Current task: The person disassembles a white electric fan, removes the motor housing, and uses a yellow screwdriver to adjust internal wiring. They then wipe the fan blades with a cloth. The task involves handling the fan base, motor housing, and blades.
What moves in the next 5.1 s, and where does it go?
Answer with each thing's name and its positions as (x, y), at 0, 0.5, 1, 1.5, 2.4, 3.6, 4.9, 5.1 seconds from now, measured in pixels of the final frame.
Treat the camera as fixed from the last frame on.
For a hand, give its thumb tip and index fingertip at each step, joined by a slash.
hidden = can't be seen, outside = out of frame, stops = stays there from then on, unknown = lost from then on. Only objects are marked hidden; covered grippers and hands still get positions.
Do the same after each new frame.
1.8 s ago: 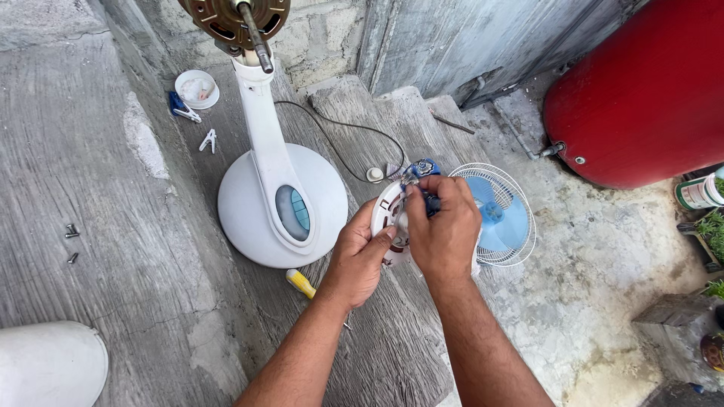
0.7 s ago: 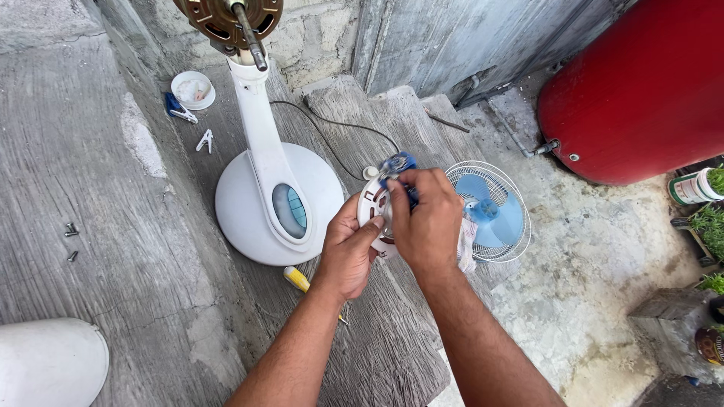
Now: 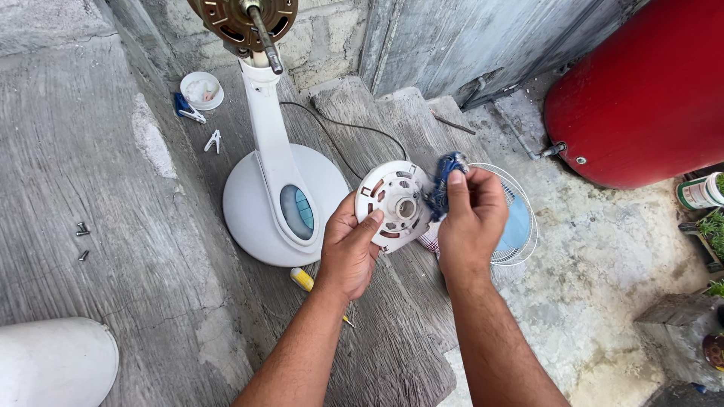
white slotted motor cover plate: (395, 206) (383, 194) (368, 223) (366, 230) (377, 237) (368, 246) (359, 231) (348, 227)
blue patterned cloth strip: (445, 183) (406, 204) (394, 232) (386, 224) (394, 225) (396, 241) (385, 240) (378, 233)
left hand: (381, 214)/(385, 187) (382, 213)/(385, 184) (374, 230)/(363, 162) (355, 213)/(393, 183) (381, 236)/(389, 186) (358, 204)/(396, 216) (349, 212)/(361, 181) (339, 213)/(340, 176)
right hand: (456, 170)/(456, 177) (391, 216)/(406, 201) (401, 220)/(395, 217) (373, 251)/(394, 206) (391, 231)/(392, 216) (387, 261)/(389, 217) (389, 227)/(378, 227) (370, 230)/(365, 230)

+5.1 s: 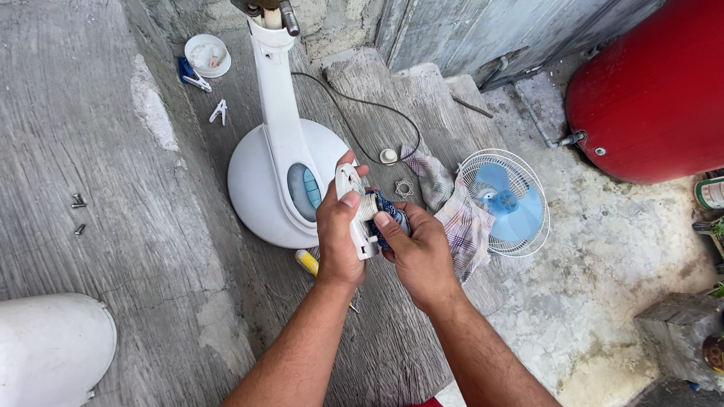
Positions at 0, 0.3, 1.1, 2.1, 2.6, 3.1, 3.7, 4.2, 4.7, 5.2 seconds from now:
white slotted motor cover plate: (356, 210) (356, 210) (348, 204) (357, 210) (357, 233) (343, 222) (375, 335) (383, 298) (382, 335) (367, 340)
blue patterned cloth strip: (388, 218) (387, 226) (391, 215) (403, 195) (381, 211) (377, 203) (419, 310) (411, 279) (415, 303) (408, 308)
yellow screwdriver: (311, 267) (311, 267) (311, 267) (311, 267) (357, 283) (375, 269) (572, 392) (593, 401) (602, 303) (625, 401)
left hand: (349, 195)/(350, 156) (359, 201)/(344, 152) (328, 184)/(344, 156) (328, 187)/(366, 154) (344, 208)/(369, 181) (328, 193)/(368, 179) (363, 308)/(402, 270) (385, 277)/(398, 234) (382, 322)/(386, 256) (364, 326)/(372, 257)
right hand: (380, 215)/(374, 215) (383, 216)/(374, 224) (398, 214)/(399, 193) (417, 197)/(421, 192) (357, 288)/(364, 262) (389, 301)/(385, 297) (451, 297)/(458, 292) (498, 277)/(456, 266) (489, 233)/(494, 220) (527, 263)/(506, 256)

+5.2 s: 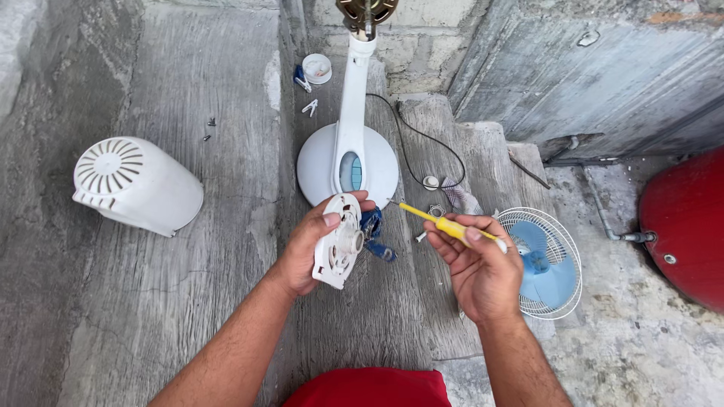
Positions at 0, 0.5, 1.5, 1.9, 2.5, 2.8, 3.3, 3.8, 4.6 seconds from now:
white slotted motor cover plate: (338, 241) (321, 247) (333, 253) (330, 249) (306, 249) (324, 258) (328, 253) (333, 258) (334, 234)
blue patterned cloth strip: (374, 231) (349, 241) (371, 242) (370, 258) (375, 250) (370, 251) (372, 253) (380, 249) (354, 250)
yellow screwdriver: (450, 227) (392, 248) (393, 244) (386, 255) (422, 284) (417, 298) (442, 317) (421, 294) hidden
left hand: (336, 216)/(363, 194) (322, 225)/(344, 199) (335, 231)/(355, 210) (332, 221)/(353, 202) (287, 210)/(349, 205) (315, 221)/(361, 217) (304, 214)/(373, 208) (327, 234)/(367, 209) (328, 221)/(327, 170)
right hand: (474, 227)/(462, 220) (398, 254)/(390, 239) (389, 250)/(387, 228) (380, 263)/(378, 239) (391, 254)/(384, 241) (388, 250)/(384, 267) (378, 264)/(374, 259) (399, 238)/(390, 241) (363, 262)/(369, 259)

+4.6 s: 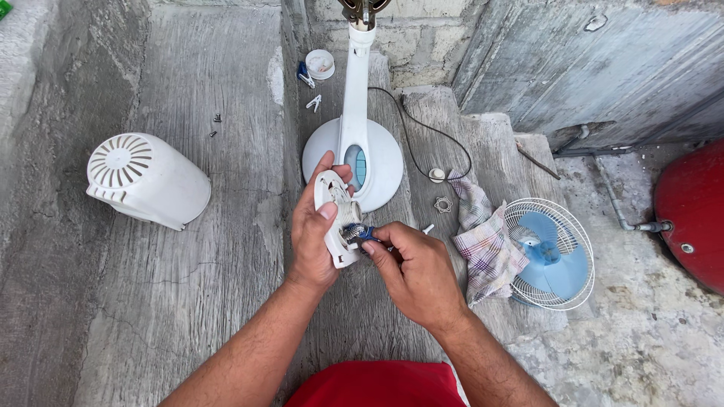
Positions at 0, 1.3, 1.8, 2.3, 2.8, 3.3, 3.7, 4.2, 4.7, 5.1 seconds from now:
white slotted motor cover plate: (338, 218) (365, 225) (355, 221) (347, 216) (341, 230) (339, 210) (323, 220) (339, 256) (349, 258) (349, 258)
blue patterned cloth strip: (359, 234) (379, 211) (371, 206) (382, 219) (374, 235) (405, 206) (383, 232) (390, 236) (382, 228) (385, 224)
yellow screwdriver: hidden hidden (416, 313) (487, 202) (465, 193) hidden hidden hidden (444, 245) (420, 227)
left hand: (332, 204)/(330, 156) (387, 256)/(351, 158) (334, 203)/(374, 166) (352, 227)/(377, 158) (354, 241)/(386, 176) (342, 190)/(374, 179) (322, 202)/(342, 194) (341, 235)/(337, 227) (391, 217)/(385, 202) (383, 199)/(384, 192)
right hand: (368, 245)/(373, 242) (383, 231)/(383, 233) (384, 232)/(378, 233) (401, 224)/(394, 214) (395, 236)/(384, 231) (436, 196)/(431, 201) (406, 229)/(401, 211) (413, 226)/(410, 226) (430, 232)/(424, 217) (416, 231)/(418, 223)

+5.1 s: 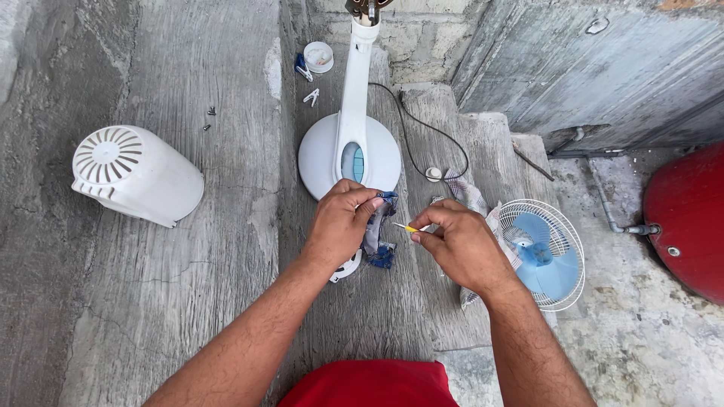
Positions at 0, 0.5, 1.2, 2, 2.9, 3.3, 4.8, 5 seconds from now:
yellow screwdriver: (416, 231) (405, 229) (408, 218) (408, 214) hidden hidden hidden (415, 225)
left hand: (379, 201)/(380, 194) (385, 198)/(380, 186) (377, 189)/(370, 174) (376, 196)/(369, 183) (397, 225)/(396, 214) (398, 223)/(396, 221) (398, 214)/(398, 206) (397, 215)/(401, 203)
right hand: (412, 235)/(415, 227) (407, 235)/(402, 230) (411, 225)/(411, 206) (410, 223)/(398, 209) (405, 224)/(406, 226) (410, 222)/(409, 226) (410, 225)/(421, 222) (403, 230)/(417, 222)

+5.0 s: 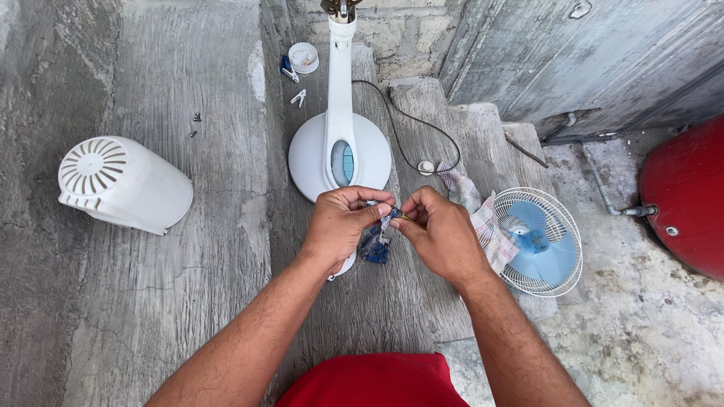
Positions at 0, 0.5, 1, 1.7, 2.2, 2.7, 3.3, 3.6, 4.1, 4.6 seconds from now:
blue patterned cloth strip: (379, 231) (388, 224) (382, 224) (404, 213) (397, 229) (397, 224) (410, 223) (423, 200) (407, 208) (374, 217)
yellow screwdriver: (405, 217) hidden hidden hidden hidden (437, 254) (490, 277) (477, 268) (457, 253) (438, 239)
left hand: (387, 208)/(390, 196) (392, 210)/(395, 213) (390, 210)/(388, 212) (392, 213)/(382, 213) (400, 217)/(389, 216) (399, 215)/(389, 214) (403, 213)/(389, 221) (372, 206)/(361, 214) (416, 238)/(421, 201) (354, 185)/(358, 178)
right hand: (394, 223)/(408, 214) (403, 216)/(414, 213) (402, 220)/(401, 213) (418, 217)/(420, 211) (414, 238)/(415, 232) (415, 239)/(415, 236) (432, 236)/(433, 238) (497, 202)/(502, 202) (420, 230)/(417, 233) (439, 245)/(445, 253)

